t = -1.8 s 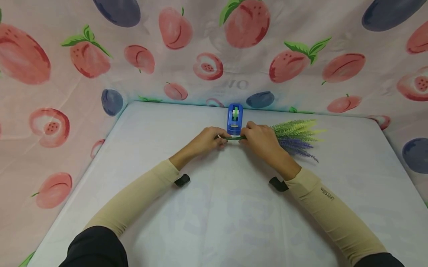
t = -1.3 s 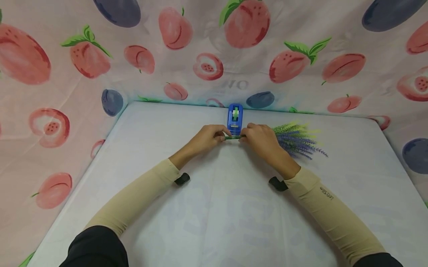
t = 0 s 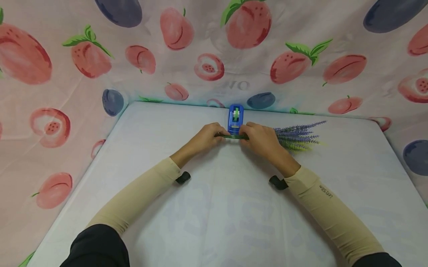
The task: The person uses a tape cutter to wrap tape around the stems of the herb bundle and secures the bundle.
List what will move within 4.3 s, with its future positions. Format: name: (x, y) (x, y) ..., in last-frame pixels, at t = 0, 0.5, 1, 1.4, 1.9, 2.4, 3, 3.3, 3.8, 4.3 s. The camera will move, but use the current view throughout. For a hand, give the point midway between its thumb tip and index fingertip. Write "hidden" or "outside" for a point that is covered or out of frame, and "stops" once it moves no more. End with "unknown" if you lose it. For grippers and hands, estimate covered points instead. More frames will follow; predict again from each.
left hand: (228, 137) (229, 135) (228, 135) (228, 136) (228, 135) (228, 134) (229, 126) stops
right hand: (241, 139) (242, 138) (241, 136) (241, 135) (240, 134) (241, 135) (240, 130) stops

